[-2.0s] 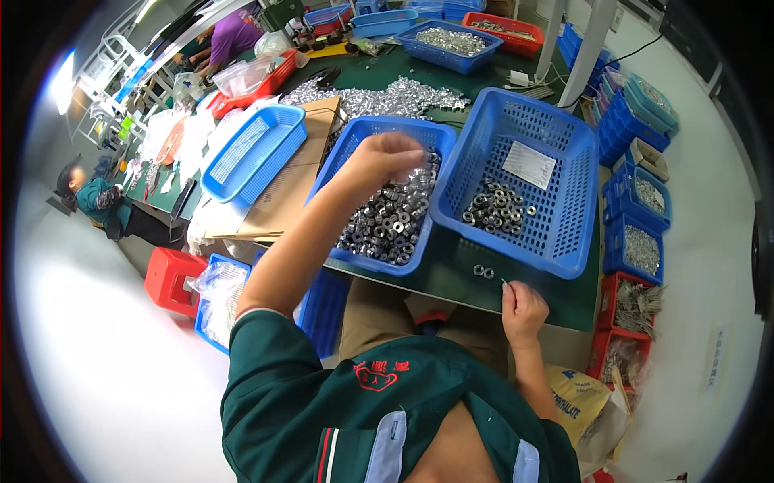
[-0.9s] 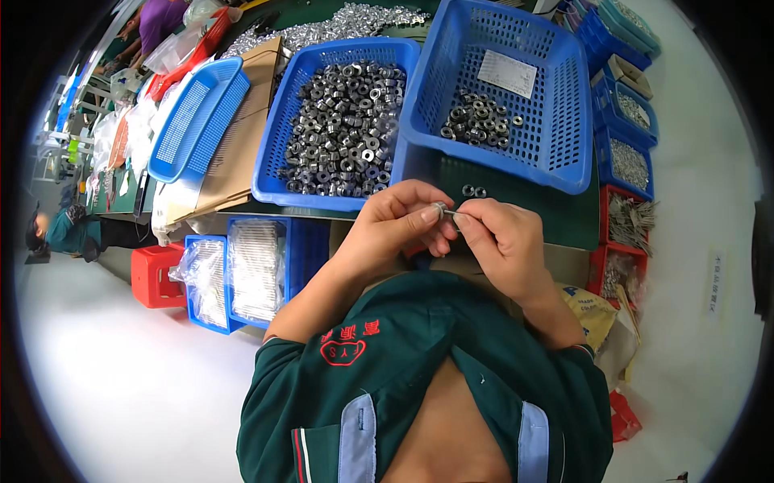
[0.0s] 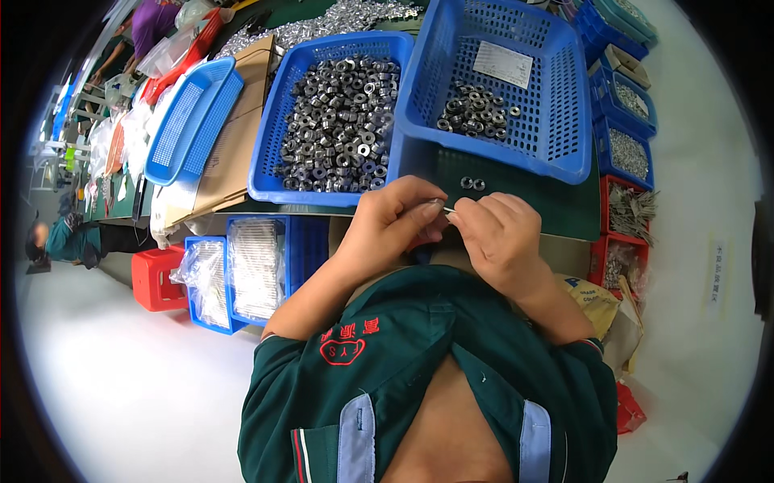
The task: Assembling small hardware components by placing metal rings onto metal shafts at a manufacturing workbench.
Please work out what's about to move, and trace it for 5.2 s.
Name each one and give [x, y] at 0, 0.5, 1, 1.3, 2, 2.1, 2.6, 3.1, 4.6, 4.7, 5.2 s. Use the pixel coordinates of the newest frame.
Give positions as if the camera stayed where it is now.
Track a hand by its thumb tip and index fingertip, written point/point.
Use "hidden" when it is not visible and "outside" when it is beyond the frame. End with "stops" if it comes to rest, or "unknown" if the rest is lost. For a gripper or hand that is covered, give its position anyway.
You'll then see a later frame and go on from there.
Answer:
thin metal rod tool: [450, 211] [455, 208] [459, 205] [472, 205] [483, 193] [490, 195] [487, 193] hidden [435, 192] stops
small metal ring: [438, 205] [441, 199] [445, 194] [461, 196] hidden hidden hidden hidden hidden hidden hidden
left hand: [434, 205]/[440, 198] [429, 190]/[440, 196] [441, 199]/[442, 191] [457, 198]/[455, 188] [466, 122]/[468, 115] [470, 120]/[472, 115] [362, 98]/[363, 92] [365, 99]/[365, 90] [412, 187]/[420, 173] stops
right hand: [460, 213]/[464, 210] [461, 214]/[469, 212] [470, 205]/[471, 219] [478, 203]/[475, 224] [488, 198]/[492, 199] stops

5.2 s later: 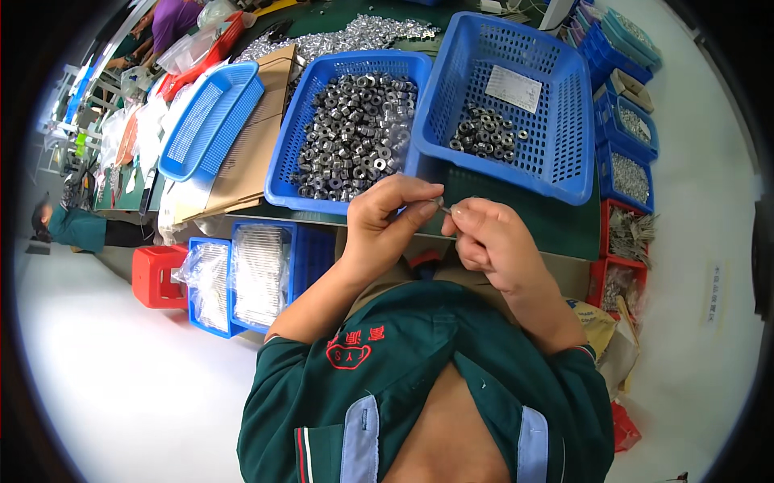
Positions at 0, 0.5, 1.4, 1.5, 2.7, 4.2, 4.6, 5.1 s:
thin metal rod tool: [446, 210] [454, 205] [451, 210] [451, 210] [511, 221] [475, 212] [466, 209] [458, 221]
small metal ring: hidden hidden hidden hidden hidden [409, 122] [438, 202] [441, 222]
left hand: [426, 204]/[436, 188] [431, 197]/[435, 189] [434, 195]/[436, 191] [434, 195]/[435, 190] [480, 135]/[482, 130] [389, 114]/[402, 109] [427, 200]/[438, 187] [437, 224]/[444, 212]
right hand: [461, 211]/[455, 228] [453, 210]/[461, 200] [453, 217]/[463, 221] [452, 217]/[462, 222] [512, 225]/[506, 229] [479, 221]/[476, 217] [474, 214]/[474, 204] [465, 219]/[470, 223]

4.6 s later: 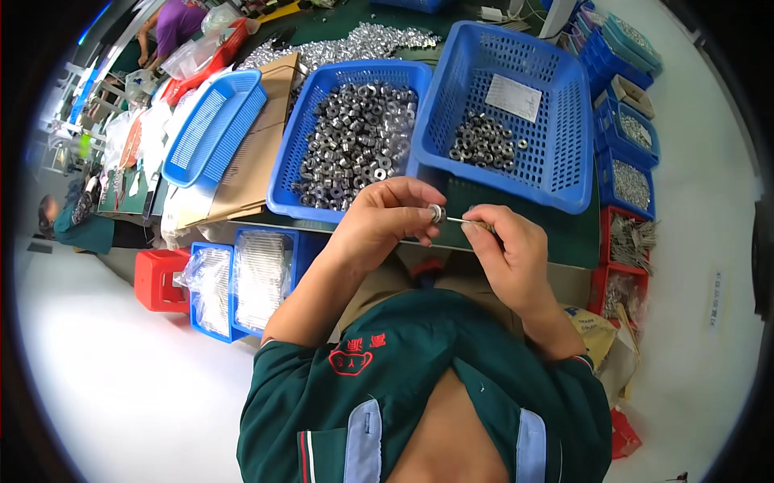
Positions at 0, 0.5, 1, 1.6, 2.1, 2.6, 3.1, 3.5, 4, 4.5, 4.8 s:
thin metal rod tool: [464, 221] [456, 232] [469, 226] [463, 227] [478, 223] [488, 230] [487, 244] [475, 249] [471, 249] [467, 251] [462, 243]
small metal ring: [437, 214] [441, 233] [440, 219] [450, 213] [471, 212] hidden hidden hidden hidden hidden hidden
left hand: [427, 212]/[437, 199] [437, 235]/[443, 224] [431, 220]/[439, 208] [440, 217]/[445, 202] [465, 216]/[467, 198] [476, 151]/[483, 149] [409, 92]/[411, 88] [400, 134]/[388, 126] [394, 127]/[395, 122] [372, 123]/[382, 111] [399, 174]/[400, 153]
right hand: [472, 226]/[473, 216] [464, 231]/[468, 234] [474, 229]/[479, 227] [463, 234]/[472, 234] [483, 224]/[481, 235] [494, 237]/[498, 236] [489, 249]/[491, 247] [478, 255]/[481, 253] [474, 254]/[478, 252] [471, 255]/[474, 253] [466, 248]/[471, 246]

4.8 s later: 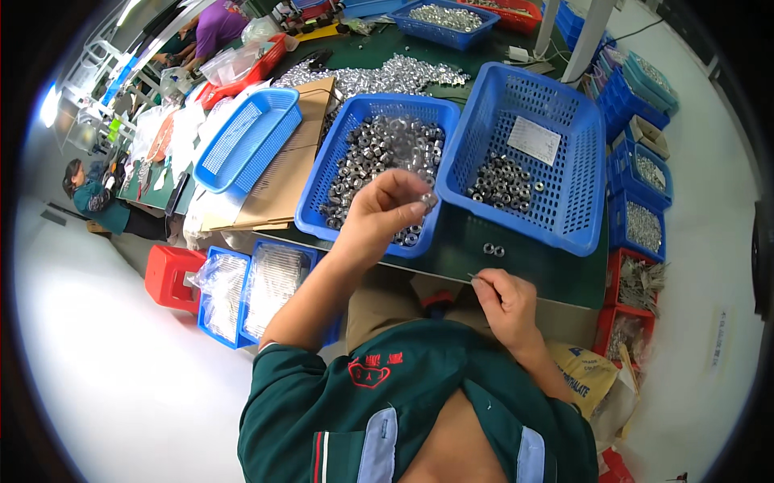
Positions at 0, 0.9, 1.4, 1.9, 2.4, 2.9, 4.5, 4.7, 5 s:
thin metal rod tool: [474, 277] [466, 266] [468, 270] [477, 276] [474, 278] [488, 272] [481, 292] [479, 289] [477, 277]
small metal ring: [428, 202] [453, 257] [458, 263] [456, 258] [464, 277] hidden hidden hidden hidden
left hand: [421, 208]/[423, 188] [447, 265]/[450, 240] [446, 268]/[456, 238] [450, 266]/[451, 233] [447, 275]/[471, 244] [462, 284]/[490, 253] [410, 210]/[414, 203] [416, 197]/[421, 183] [409, 196]/[418, 188]
right hand: [477, 282]/[482, 280] [469, 273]/[475, 273] [466, 277]/[467, 277] [474, 279]/[482, 268] [483, 280]/[490, 272] [488, 275]/[497, 277] [485, 291]/[487, 293] [483, 289]/[486, 291] [481, 280]/[479, 284]

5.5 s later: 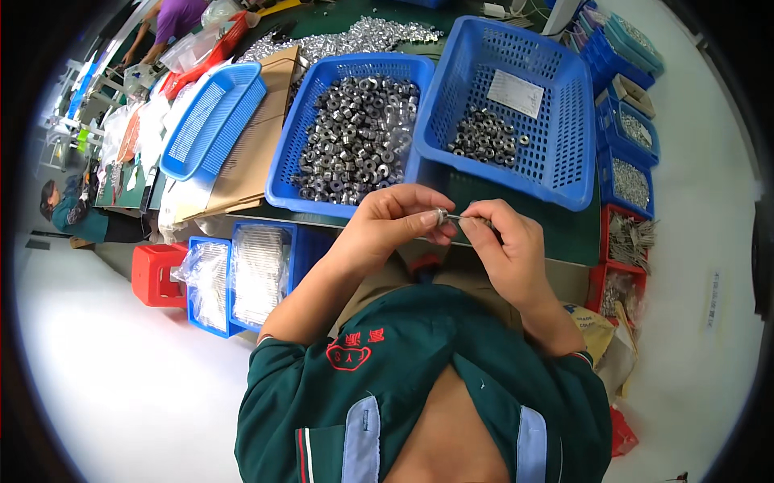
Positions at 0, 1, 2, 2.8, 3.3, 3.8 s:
thin metal rod tool: [461, 217] [454, 223] [466, 224] [478, 223] [493, 222] [484, 239]
small metal ring: [441, 216] [441, 216] [450, 212] [472, 211] hidden hidden
left hand: [432, 214]/[448, 207] [435, 217]/[443, 206] [441, 211]/[449, 205] [469, 218]/[468, 206] [460, 134]/[463, 124] [469, 113]/[475, 108]
right hand: [468, 221]/[469, 216] [460, 228]/[466, 226] [471, 230]/[480, 228] [480, 229]/[476, 245] [495, 231]/[498, 229] [485, 245]/[488, 243]

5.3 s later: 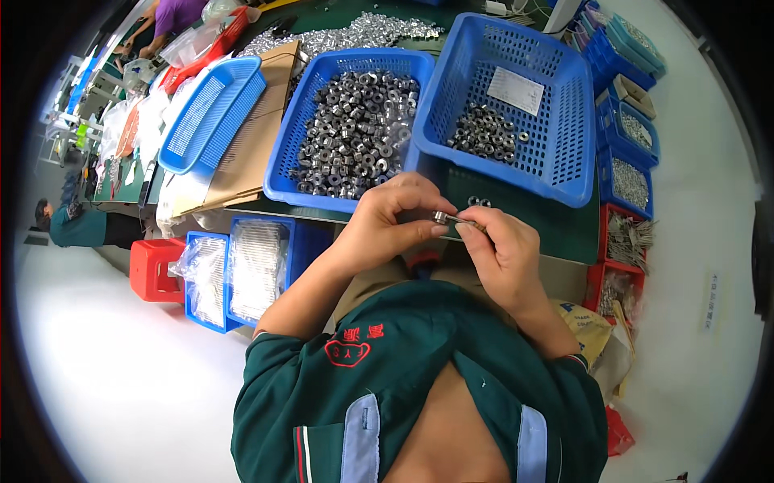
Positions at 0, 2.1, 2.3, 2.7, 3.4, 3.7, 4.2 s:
thin metal rod tool: [460, 220] [466, 226] [493, 218] [475, 254] [452, 269] [465, 288] [453, 273]
small metal ring: [440, 219] [457, 226] hidden hidden hidden hidden hidden
left hand: [439, 231]/[449, 213] [445, 230]/[454, 219] [480, 190]/[480, 180] [477, 146]/[480, 136] [418, 239]/[428, 230] [424, 236]/[432, 228] [361, 265]/[365, 257]
right hand: [465, 225]/[465, 214] [475, 222]/[470, 240] [501, 217]/[492, 232] [481, 255]/[473, 264] [452, 271]/[451, 279] [464, 287]/[461, 296] [454, 275]/[454, 283]

